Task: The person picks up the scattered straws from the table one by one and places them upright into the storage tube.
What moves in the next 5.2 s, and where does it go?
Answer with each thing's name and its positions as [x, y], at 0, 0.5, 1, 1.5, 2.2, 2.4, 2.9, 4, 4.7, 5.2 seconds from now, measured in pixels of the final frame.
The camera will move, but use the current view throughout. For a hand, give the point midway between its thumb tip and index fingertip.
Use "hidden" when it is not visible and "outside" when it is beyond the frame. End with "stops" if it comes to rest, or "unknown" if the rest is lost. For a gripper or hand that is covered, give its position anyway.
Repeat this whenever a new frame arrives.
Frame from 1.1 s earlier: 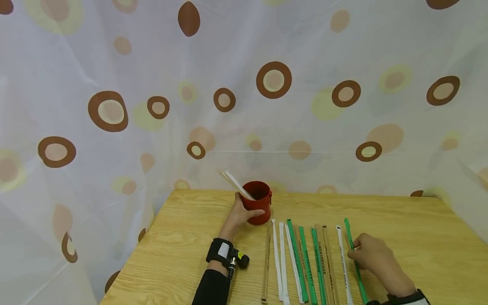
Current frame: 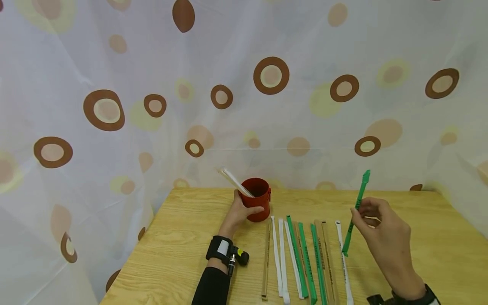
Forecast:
green wrapped straw: [356, 213] [353, 212] [313, 202] [260, 175] [251, 178] [249, 179] [238, 188] stops
right hand: [357, 206] [354, 206] [316, 198] [265, 171] [256, 181] [254, 181] [263, 181] [348, 257] stops

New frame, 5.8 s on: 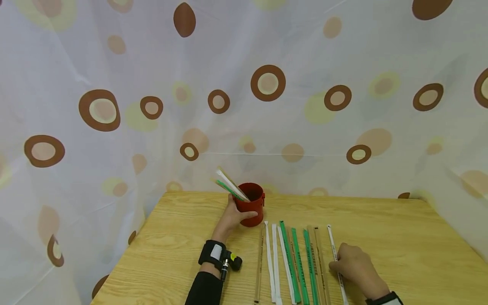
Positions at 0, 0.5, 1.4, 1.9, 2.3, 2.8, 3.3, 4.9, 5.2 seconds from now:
white wrapped straw: [337, 264] [334, 242] [341, 215] [300, 211] [276, 172] [248, 181] [233, 187] stops
right hand: [339, 261] [336, 235] [339, 218] [301, 210] [275, 178] [255, 184] [254, 187] unknown

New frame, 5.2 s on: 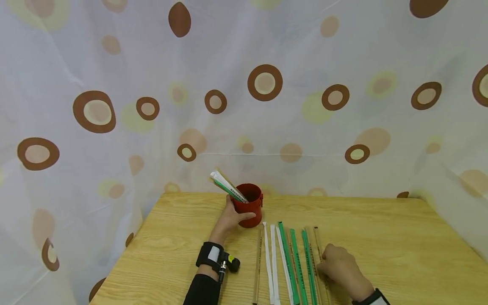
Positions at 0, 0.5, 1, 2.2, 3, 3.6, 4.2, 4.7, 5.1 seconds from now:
brown wrapped straw: [323, 266] [324, 265] [321, 263] [329, 224] [310, 217] [260, 175] [240, 184] [227, 188] [227, 188]
right hand: [328, 261] [329, 263] [326, 260] [331, 224] [310, 218] [264, 178] [252, 187] [262, 191] [289, 214]

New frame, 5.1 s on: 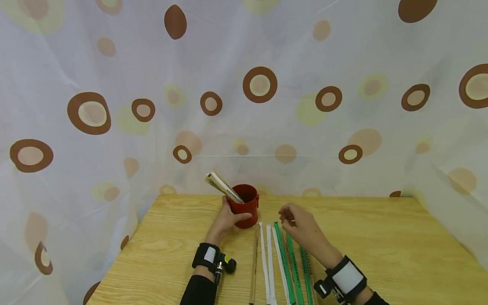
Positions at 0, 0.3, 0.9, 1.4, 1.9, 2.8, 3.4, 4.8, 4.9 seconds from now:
brown wrapped straw: [311, 275] [311, 275] [308, 266] [310, 266] [311, 264] [320, 237] [333, 214] [267, 174] [260, 169]
right hand: [284, 214] [306, 235] [310, 260] [313, 261] [316, 265] [322, 235] [333, 218] [268, 180] [261, 175]

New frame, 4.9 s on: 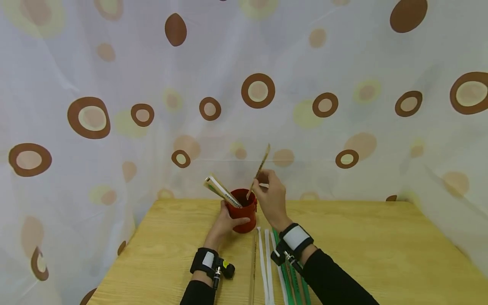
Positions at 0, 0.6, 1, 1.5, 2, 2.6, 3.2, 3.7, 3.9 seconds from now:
brown wrapped straw: [258, 173] [236, 186] [230, 188] stops
green wrapped straw: [306, 290] [306, 290] [306, 290] [306, 290] [304, 266] [306, 263] [309, 256] [323, 215] [329, 208]
right hand: [260, 179] [247, 191] [248, 189] [273, 212] [305, 257] [308, 264] [309, 255] [321, 215] [325, 211]

